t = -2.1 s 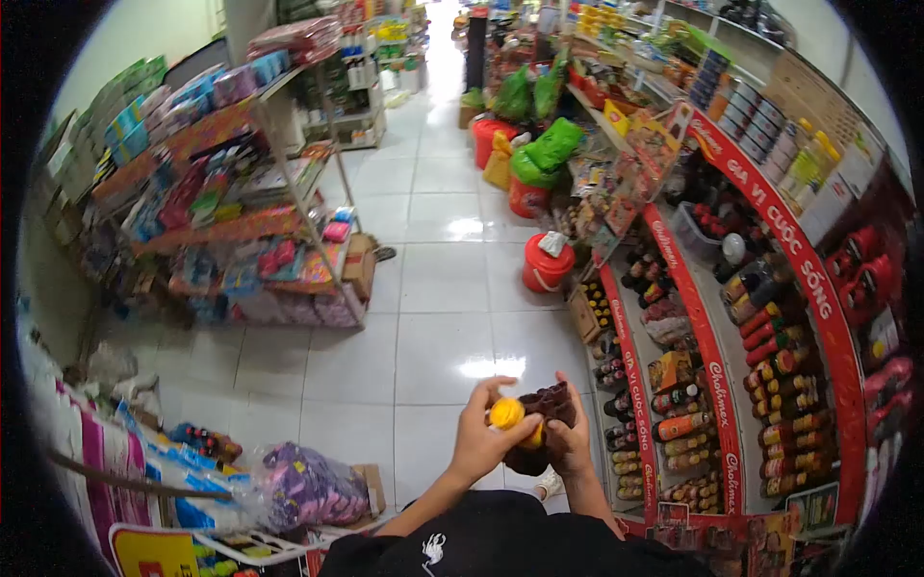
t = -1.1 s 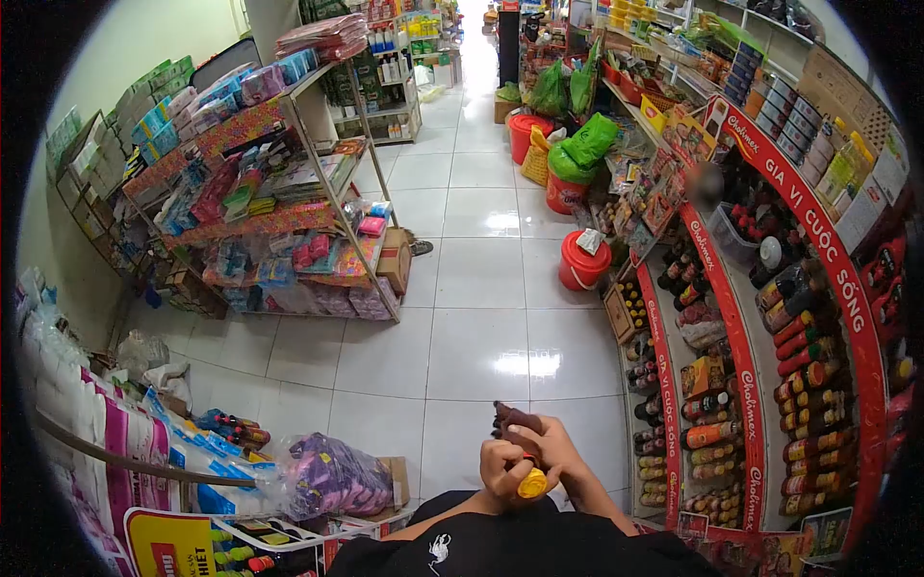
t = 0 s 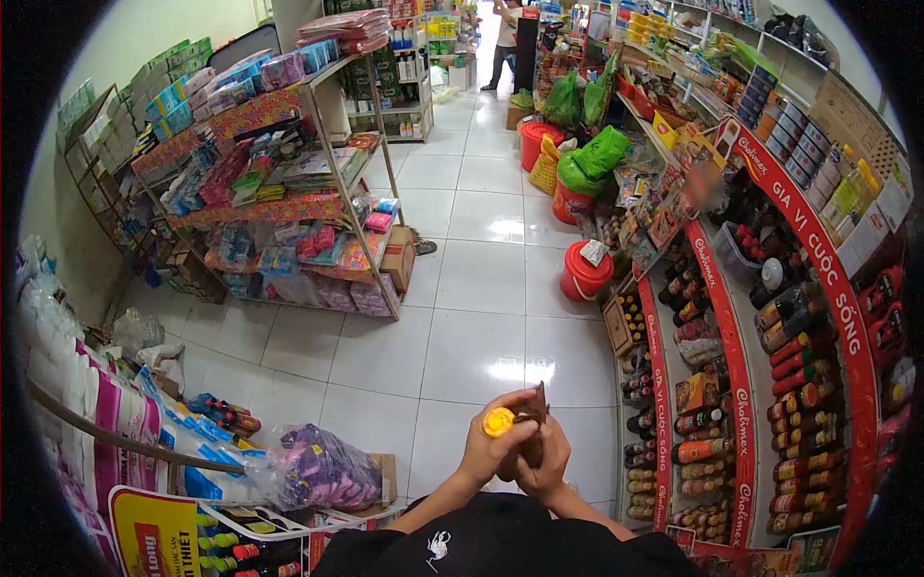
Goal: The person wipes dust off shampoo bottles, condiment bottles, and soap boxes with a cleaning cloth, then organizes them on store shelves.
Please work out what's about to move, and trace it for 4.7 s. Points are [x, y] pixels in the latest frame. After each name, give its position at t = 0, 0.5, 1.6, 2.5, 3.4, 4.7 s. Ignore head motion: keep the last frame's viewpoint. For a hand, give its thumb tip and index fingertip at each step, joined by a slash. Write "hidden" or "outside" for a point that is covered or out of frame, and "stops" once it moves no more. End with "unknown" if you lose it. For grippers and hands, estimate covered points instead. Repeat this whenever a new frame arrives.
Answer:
brown cleaning cloth: [531, 440] [541, 451] [644, 471] [712, 515] [705, 509] [779, 494]
small yellow-capped sauce bottle: [504, 440] [526, 453] [626, 473] [780, 453] stops
chili sauce bottle with red nozzle: hidden hidden hidden [799, 467] [804, 474] [746, 523]
left hand: [531, 429]/[530, 395] [559, 450]/[556, 405] [639, 470]/[673, 450] [782, 457]/[793, 442] [807, 483]/[814, 471] [735, 495]/[741, 511]
right hand: [511, 449]/[528, 416] [521, 456]/[518, 422] [659, 454]/[648, 450] [723, 517]/[724, 505] [716, 512]/[720, 501] [793, 496]/[786, 498]

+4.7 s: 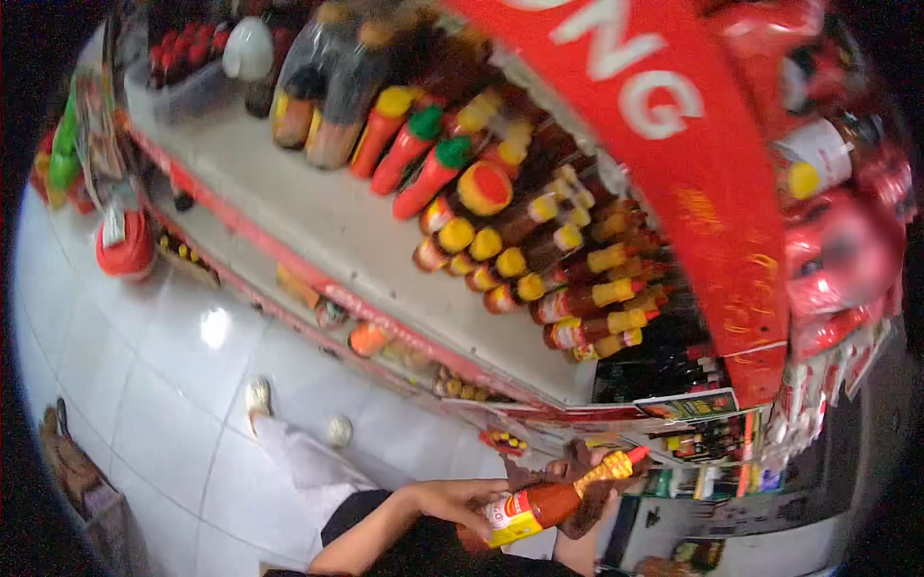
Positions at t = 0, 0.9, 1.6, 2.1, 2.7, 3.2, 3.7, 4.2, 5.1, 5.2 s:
brown cleaning cloth: [575, 488] [553, 449] [598, 470] [559, 495] [544, 504] [523, 491] [597, 530] [542, 533] outside [436, 567]
chili sauce bottle with red nozzle: [546, 505] [525, 478] [617, 464] [621, 489] [643, 481] [602, 532] [640, 519] [617, 533] outside outside
left hand: [490, 537]/[523, 506] [504, 521]/[483, 482] [549, 523]/[537, 500] [615, 482]/[599, 455] [607, 492]/[606, 466] [582, 539]/[585, 522] [581, 509]/[580, 496] [584, 513]/[581, 511] outside outside
right hand: [613, 498]/[592, 461] [578, 443]/[585, 416] [597, 519]/[584, 444] [520, 525]/[554, 466] [542, 527]/[534, 462] [546, 499]/[519, 481] [616, 500]/[599, 498] [559, 516]/[540, 517] outside [430, 571]/[416, 571]

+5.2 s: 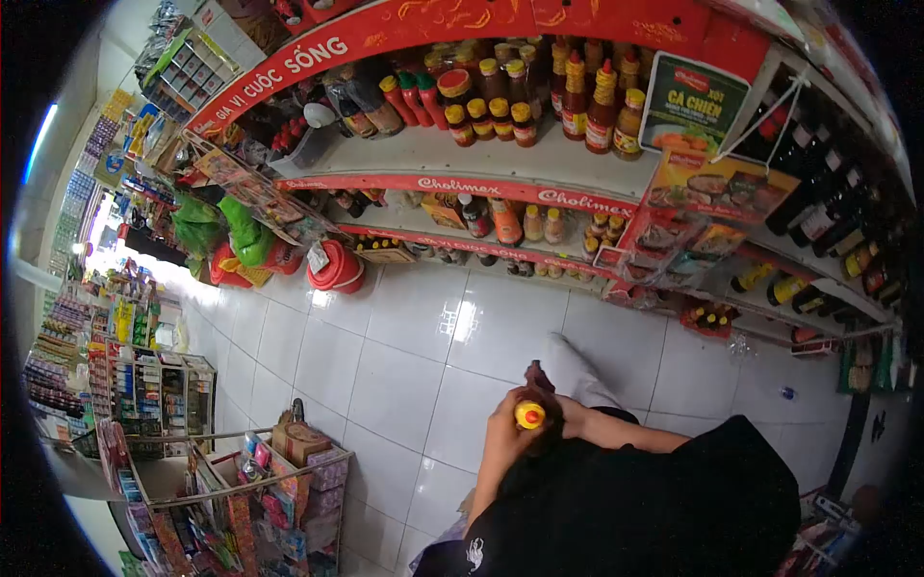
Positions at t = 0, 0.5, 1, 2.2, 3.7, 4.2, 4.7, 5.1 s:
brown cleaning cloth: [541, 397] [609, 284] [596, 280] [612, 284] [434, 368] [358, 422] [310, 475] [338, 480]
chili sauce bottle with red nozzle: [533, 418] [571, 171] [555, 114] hidden [499, 124] stops
chili sauce bottle with red nozzle: [575, 100] [575, 100] [575, 100] [581, 100] [424, 394] [375, 457] [317, 520] [343, 508]
left hand: [542, 421]/[530, 392] [582, 206]/[548, 176] [553, 153]/[527, 139] [580, 84]/[582, 62] [383, 356]/[377, 351] [327, 471]/[320, 478] [303, 525]/[297, 529] [305, 553]/[295, 554]
right hand: [532, 399]/[522, 400] [625, 250]/[598, 257] [606, 252]/[585, 258] [619, 260]/[596, 262] [409, 344]/[401, 343] [367, 436]/[367, 423] [317, 491]/[332, 477] [352, 482]/[358, 484]

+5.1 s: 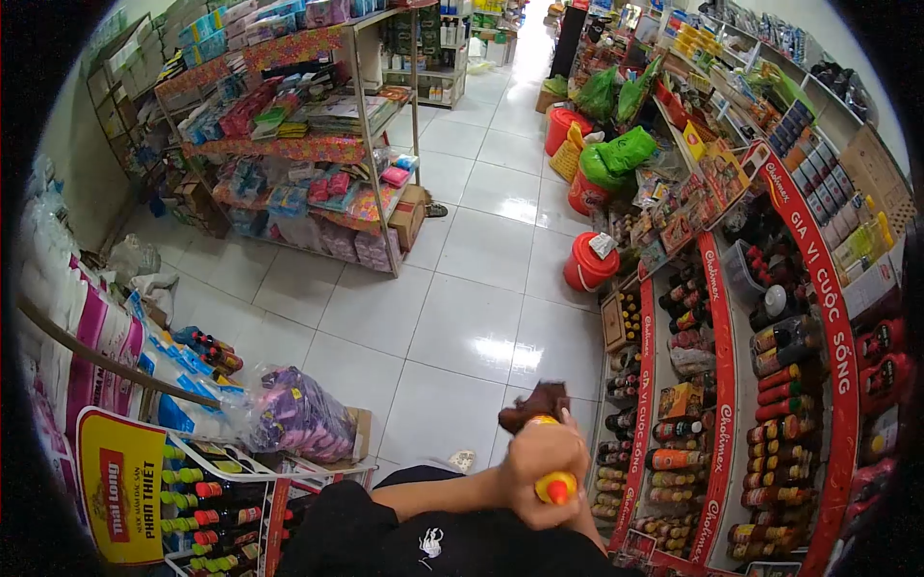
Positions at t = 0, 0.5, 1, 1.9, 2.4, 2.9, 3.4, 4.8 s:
brown cleaning cloth: [534, 408] [541, 422] [534, 443] [560, 504] [530, 448] [615, 476] [606, 474] [591, 441]
chili sauce bottle with red nozzle: [549, 454] [544, 467] [554, 473] [552, 468] [568, 465] [608, 484] [593, 484] [602, 432]
left hand: [579, 493]/[574, 480] [564, 495]/[559, 478] [582, 513]/[582, 497] [583, 452]/[577, 443] [606, 465]/[593, 452] [521, 412]/[527, 440] [572, 466]/[575, 512] [543, 442]/[552, 454]
right hand: [548, 435]/[535, 434] [541, 428]/[528, 426] [551, 454]/[540, 454] [546, 514]/[536, 481] [536, 483]/[552, 453] [618, 497]/[642, 464] [626, 480]/[629, 457] [569, 457]/[596, 431]

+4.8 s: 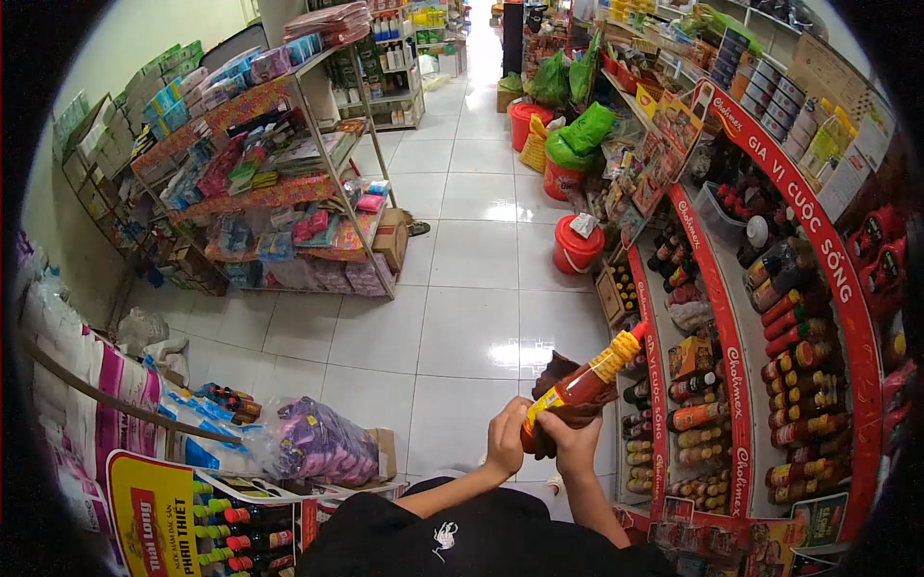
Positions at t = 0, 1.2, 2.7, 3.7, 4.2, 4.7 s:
brown cleaning cloth: [563, 397] [697, 531] [704, 513] [678, 540] [705, 543] [730, 530]
chili sauce bottle with red nozzle: [580, 389] [718, 546] [792, 447] [801, 431] stops
left hand: [518, 407]/[533, 418] [738, 550]/[775, 536] [782, 462]/[801, 434] [778, 467]/[786, 460] [802, 477]/[812, 462] [775, 462]/[780, 446]
right hand: [541, 415]/[568, 387] [712, 530]/[710, 515] [723, 521]/[721, 514] [694, 559]/[696, 544] [717, 543]/[712, 527] [740, 534]/[732, 540]

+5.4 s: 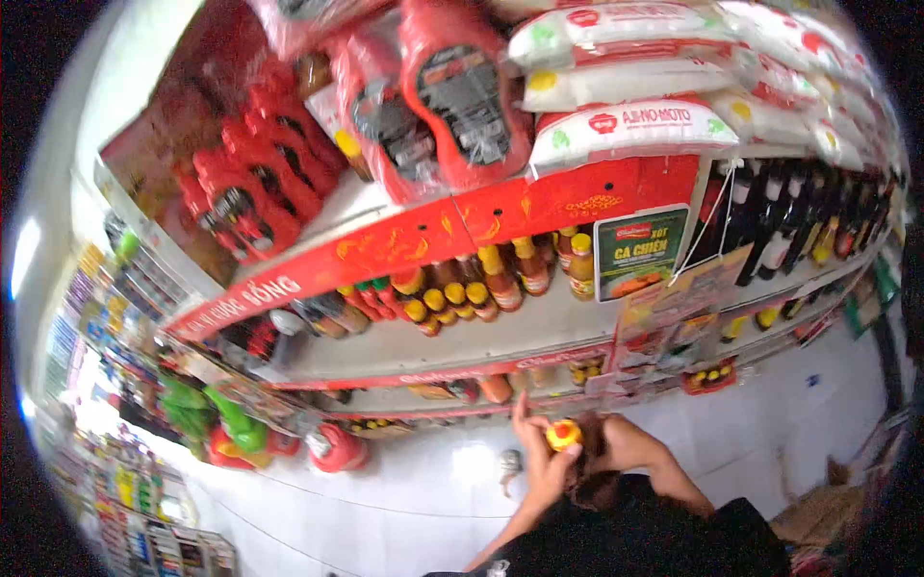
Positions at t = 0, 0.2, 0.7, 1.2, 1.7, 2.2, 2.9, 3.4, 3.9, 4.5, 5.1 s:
brown cleaning cloth: [592, 464] [603, 466] [585, 442] [580, 402] [586, 419] [561, 416] [598, 423] [620, 439] [612, 450] [565, 461] [545, 427]
chili sauce bottle with red nozzle: [573, 444] [592, 445] [581, 446] [573, 432] [572, 455] [557, 459] [589, 442] [604, 419] [616, 391] [504, 456] [516, 441]
left hand: [574, 441]/[556, 413] [597, 442]/[576, 407] [570, 465]/[586, 450] [574, 464]/[571, 445] [561, 470]/[585, 455] [561, 484]/[550, 468] [498, 412]/[542, 407] [484, 466]/[490, 397] [559, 479]/[509, 386] [466, 437]/[465, 434] [531, 432]/[515, 433]
right hand: [581, 468]/[572, 435] [590, 472]/[591, 429] [602, 428]/[576, 394] [582, 383]/[576, 354] [576, 391]/[570, 361] [560, 405]/[558, 374] [586, 404]/[592, 368] [586, 409]/[594, 371] [597, 408]/[600, 371] [557, 436]/[537, 409] [527, 439]/[514, 412]

